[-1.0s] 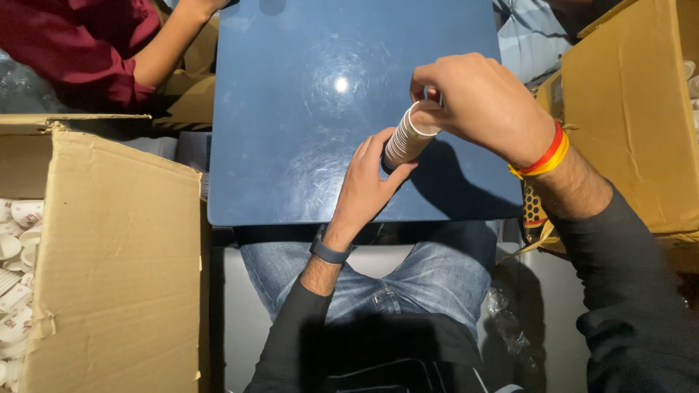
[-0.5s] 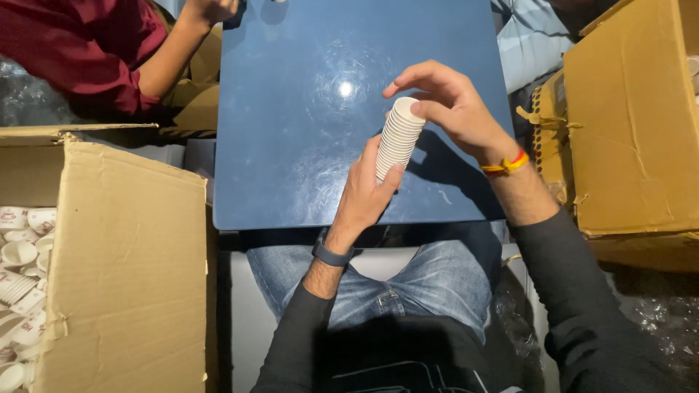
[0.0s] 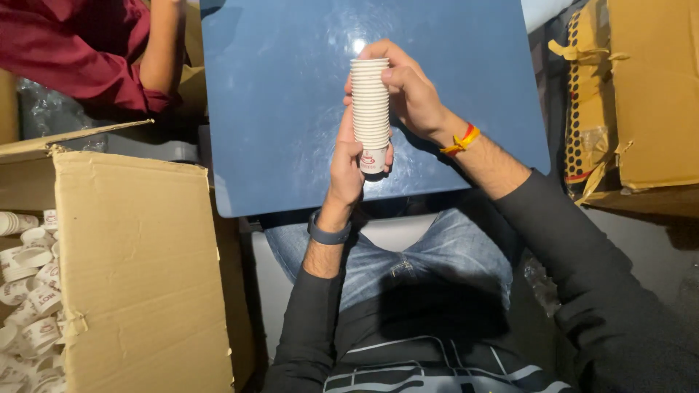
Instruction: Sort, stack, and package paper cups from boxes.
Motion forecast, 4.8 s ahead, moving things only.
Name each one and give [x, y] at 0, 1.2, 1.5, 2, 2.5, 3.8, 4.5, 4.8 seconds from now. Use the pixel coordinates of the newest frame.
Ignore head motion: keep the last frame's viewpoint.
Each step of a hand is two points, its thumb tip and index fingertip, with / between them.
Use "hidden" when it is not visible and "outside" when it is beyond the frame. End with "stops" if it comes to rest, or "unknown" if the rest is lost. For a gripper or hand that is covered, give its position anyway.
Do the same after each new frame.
tall stack of white paper cups: [371, 114] [349, 106] [350, 107] stops
left hand: [361, 140]/[374, 96] [337, 119]/[351, 94] [338, 120]/[350, 94] [339, 121]/[350, 94] stops
right hand: [387, 71]/[363, 63] [367, 139]/[345, 45] [366, 137]/[344, 47] [365, 136]/[346, 46] [365, 132]/[346, 45] [366, 120]/[343, 45] [362, 109]/[343, 45] [363, 108]/[343, 47]

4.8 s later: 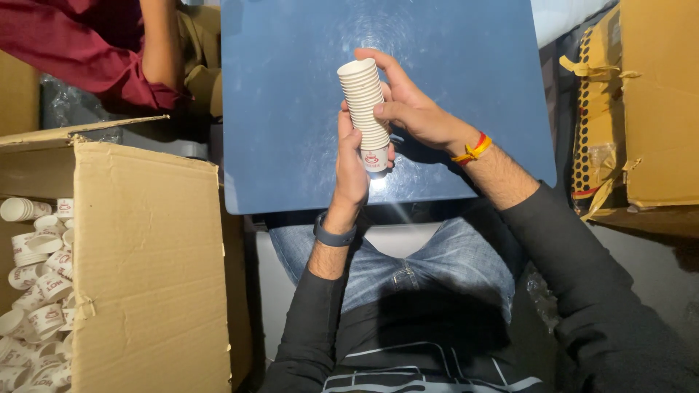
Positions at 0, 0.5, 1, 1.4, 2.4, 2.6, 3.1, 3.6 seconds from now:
tall stack of white paper cups: [366, 115] [367, 114] [368, 114] [371, 114] [376, 115] [377, 115] [389, 117] [394, 133]
left hand: [355, 126]/[363, 98] [357, 126]/[366, 99] [358, 125]/[368, 100] [360, 126]/[369, 97] [364, 129]/[368, 94] [365, 130]/[371, 96] [402, 139]/[380, 102] [408, 151]/[386, 108]
right hand: [376, 113]/[359, 52] [378, 105]/[361, 51] [382, 100]/[362, 53] [384, 90]/[363, 54] [390, 79]/[367, 57] [393, 76]/[369, 59] [412, 119]/[405, 101] [426, 120]/[428, 99]

